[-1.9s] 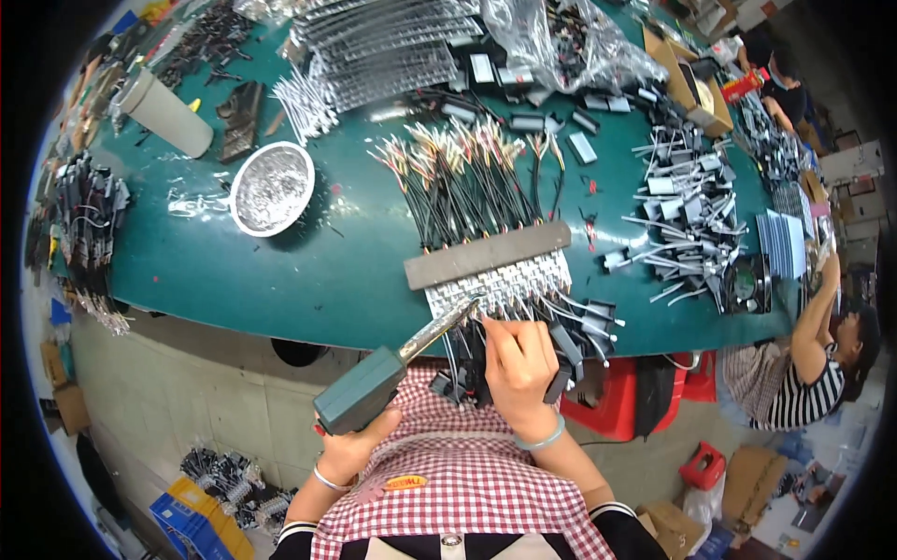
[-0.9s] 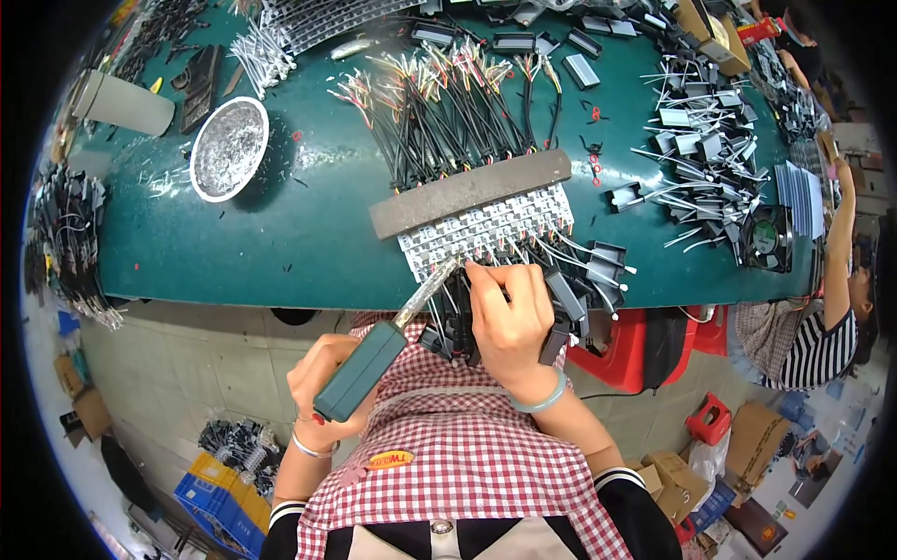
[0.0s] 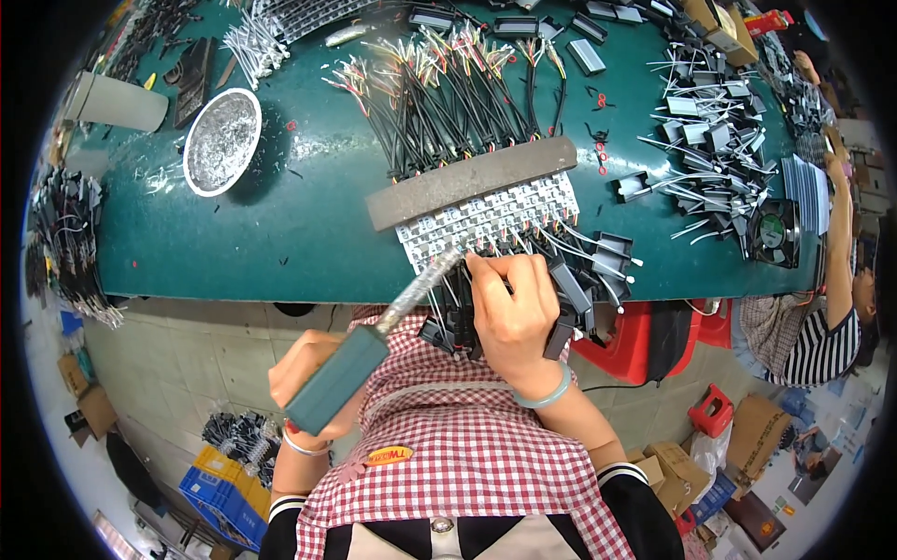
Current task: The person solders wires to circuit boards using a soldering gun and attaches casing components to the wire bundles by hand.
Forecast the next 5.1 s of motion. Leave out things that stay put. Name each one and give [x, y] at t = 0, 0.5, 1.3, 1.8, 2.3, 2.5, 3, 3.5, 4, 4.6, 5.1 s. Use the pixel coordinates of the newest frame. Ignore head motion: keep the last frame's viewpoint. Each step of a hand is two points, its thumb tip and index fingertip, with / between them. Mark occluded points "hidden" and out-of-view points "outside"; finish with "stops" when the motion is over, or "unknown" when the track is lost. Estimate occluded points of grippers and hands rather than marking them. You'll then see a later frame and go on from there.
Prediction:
green soldering gun: [343, 374] [330, 367] [353, 363] [355, 362] [361, 358] [355, 365] [329, 352] [310, 358] [286, 350] [271, 341] [295, 308]
dark casing with white wire: [632, 185] [632, 185] [632, 185] [632, 185] [632, 185] [632, 185] [632, 185] [632, 185] [632, 185] [628, 186] [532, 252]
left hand: [365, 363]/[351, 350] [355, 367]/[347, 348] [367, 364]/[355, 342] [370, 363]/[359, 344] [365, 366]/[356, 349] [365, 366]/[354, 353] [351, 355]/[340, 333] [345, 357]/[327, 333] [316, 351]/[295, 327] [306, 339]/[285, 314] [395, 351]/[328, 272]
right hand: [479, 274]/[474, 257] [482, 275]/[476, 254] [484, 268]/[477, 252] [482, 268]/[477, 253] [482, 269]/[476, 254] [481, 269]/[476, 254] [494, 309]/[482, 277] [524, 307]/[529, 266] [494, 309]/[494, 291] [642, 197]/[642, 180] [566, 280]/[575, 274]

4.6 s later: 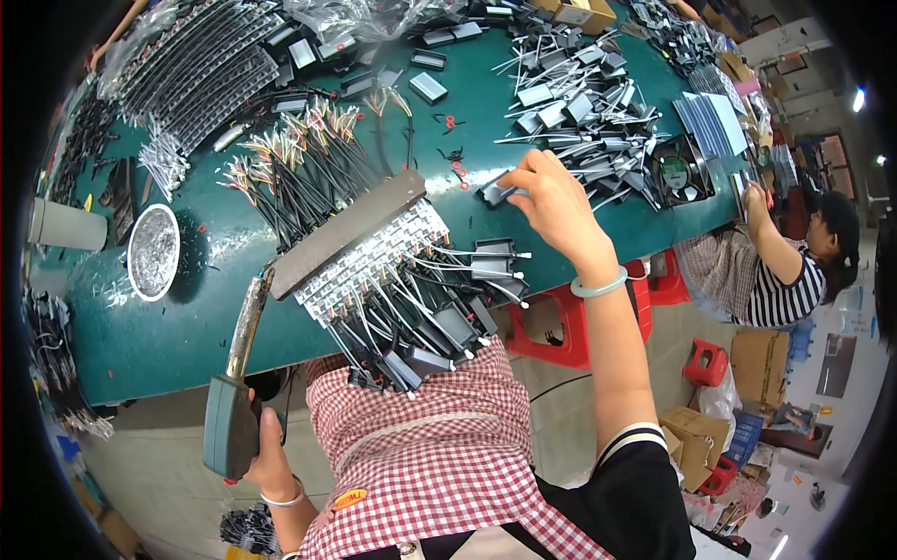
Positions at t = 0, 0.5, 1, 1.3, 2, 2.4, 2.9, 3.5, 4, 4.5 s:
green soldering gun: [231, 417] [231, 379] [269, 394] [262, 401] [283, 428] [289, 427] stops
dark casing with white wire: [498, 190] [382, 284] [306, 408] [353, 401] [377, 375] stops
left hand: [259, 410]/[236, 391] [314, 397]/[250, 346] [341, 428]/[284, 373] [317, 427]/[274, 379] [312, 434]/[294, 419] [308, 431]/[291, 415] stops
right hand: [516, 196]/[510, 180] [426, 297]/[424, 290] [317, 409]/[312, 400] [346, 367]/[333, 356] [367, 316]/[357, 309] stops

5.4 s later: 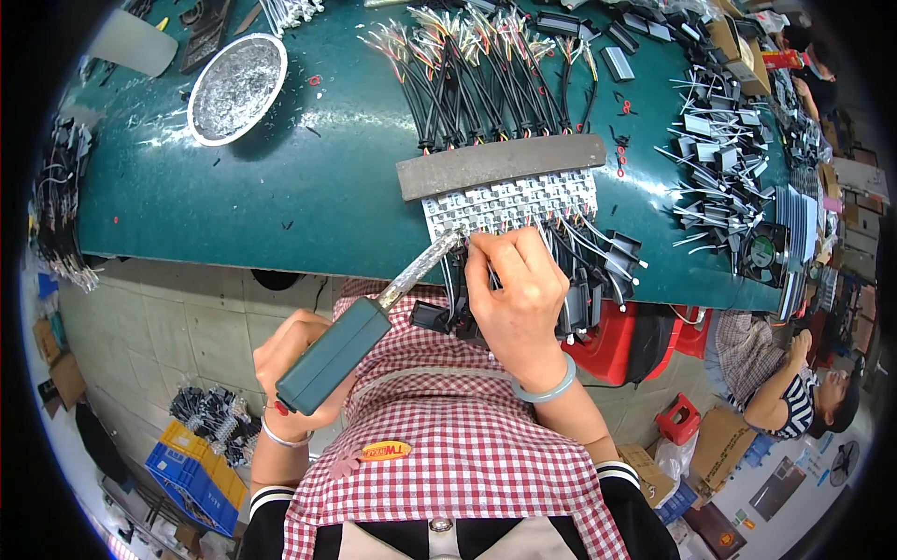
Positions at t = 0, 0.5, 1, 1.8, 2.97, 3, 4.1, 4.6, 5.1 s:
green soldering gun: [339, 350] [356, 345] [342, 347] [355, 344] [311, 342] [305, 342] [281, 335] [306, 362] [328, 358]
dark casing with white wire: [467, 326] [467, 325] [468, 326] [469, 327] [456, 335] [450, 336] [471, 317] [463, 345] [460, 343]
left hand: [349, 353]/[337, 339] [358, 351]/[345, 336] [353, 353]/[340, 327] [359, 351]/[345, 334] [337, 344]/[324, 324] [332, 344]/[318, 321] [309, 335]/[286, 307] [331, 363]/[317, 340] [343, 365]/[331, 343]
right hand: [478, 249]/[480, 239] [477, 248]/[481, 240] [480, 249]/[482, 241] [480, 249]/[479, 241] [468, 328]/[464, 313] [466, 340]/[462, 326] [602, 223]/[597, 189] [456, 271]/[452, 253] [454, 266]/[450, 248]

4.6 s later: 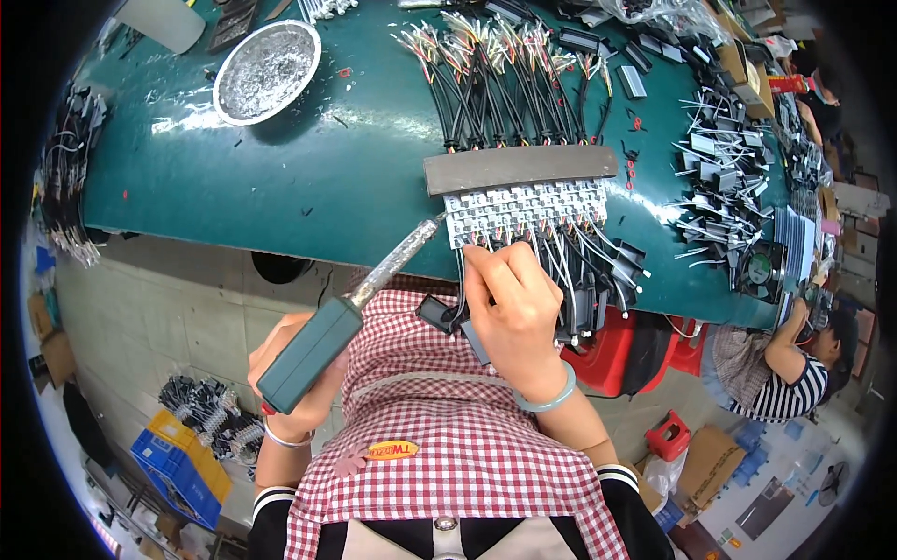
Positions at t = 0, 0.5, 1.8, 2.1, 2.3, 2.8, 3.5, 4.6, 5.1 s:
green soldering gun: [315, 350] [338, 347] [333, 350] [342, 349] [347, 346] [345, 348] [293, 339] [291, 353] [256, 291]
dark casing with white wire: [628, 260] [628, 260] [628, 260] [628, 260] [628, 260] [628, 260] [628, 260] [608, 279] [607, 291]
left hand: [341, 353]/[328, 328] [353, 355]/[342, 332] [351, 356]/[337, 329] [356, 353]/[346, 331] [357, 351]/[346, 330] [353, 350]/[341, 333] [331, 337]/[311, 309] [337, 347]/[312, 326] [318, 292]/[288, 247]
right hand: [472, 268]/[470, 249] [470, 263]/[468, 244] [474, 256]/[477, 243] [472, 254]/[476, 243] [472, 254]/[476, 243] [475, 254]/[472, 245] [459, 331]/[454, 320] [612, 277]/[623, 258] [612, 275]/[625, 259]

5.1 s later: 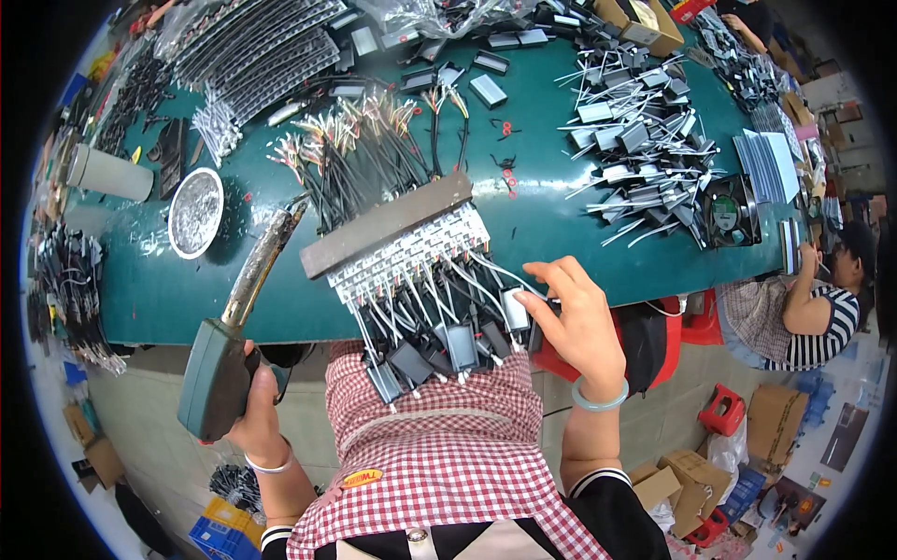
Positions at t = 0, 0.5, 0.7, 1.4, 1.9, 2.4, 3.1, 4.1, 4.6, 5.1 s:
green soldering gun: [216, 372] [207, 313] [208, 320] [235, 250] [319, 217] [343, 226] [359, 220] [367, 226] [361, 239] [392, 255]
dark casing with white wire: [514, 309] [550, 294] stops
black cable with colored wire ends: hidden [382, 79] [373, 75] [379, 154] [400, 273] [406, 267] [422, 267] [422, 284] [425, 280] [439, 274]
left hand: [259, 367]/[229, 340] [256, 321]/[221, 287] [251, 322]/[218, 292] [286, 265]/[263, 234] [368, 258]/[348, 215] [395, 264]/[371, 220] [400, 259]/[392, 224] [416, 272]/[401, 235] [407, 272]/[388, 232] [429, 286]/[415, 256]
right hand: [524, 291]/[537, 269] [535, 164]/[533, 151] [408, 81]/[406, 75] [420, 194]/[402, 172] [445, 304]/[424, 283] [415, 282]/[416, 257] [434, 280]/[438, 261] [432, 298]/[435, 274] [433, 300]/[439, 274] [448, 290]/[455, 269]

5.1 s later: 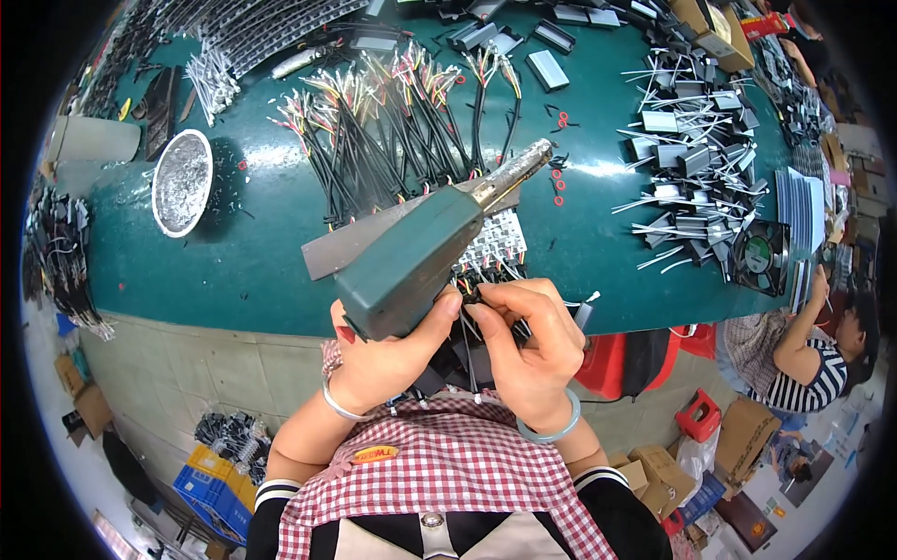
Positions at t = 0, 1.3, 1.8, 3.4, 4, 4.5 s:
green soldering gun: [415, 260] [334, 294] [352, 350] [379, 351] [352, 359] [385, 349]
black cable with colored wire ends: [471, 295] [513, 270] [514, 255] hidden [513, 255] [512, 255]
left hand: [456, 303]/[443, 264] [392, 322]/[368, 277] [378, 363]/[374, 335] [391, 357]/[391, 337] [382, 361]/[379, 342] [396, 357]/[394, 330]
right hand: [476, 308]/[489, 290] [517, 277]/[525, 264] [518, 262]/[528, 251] unknown

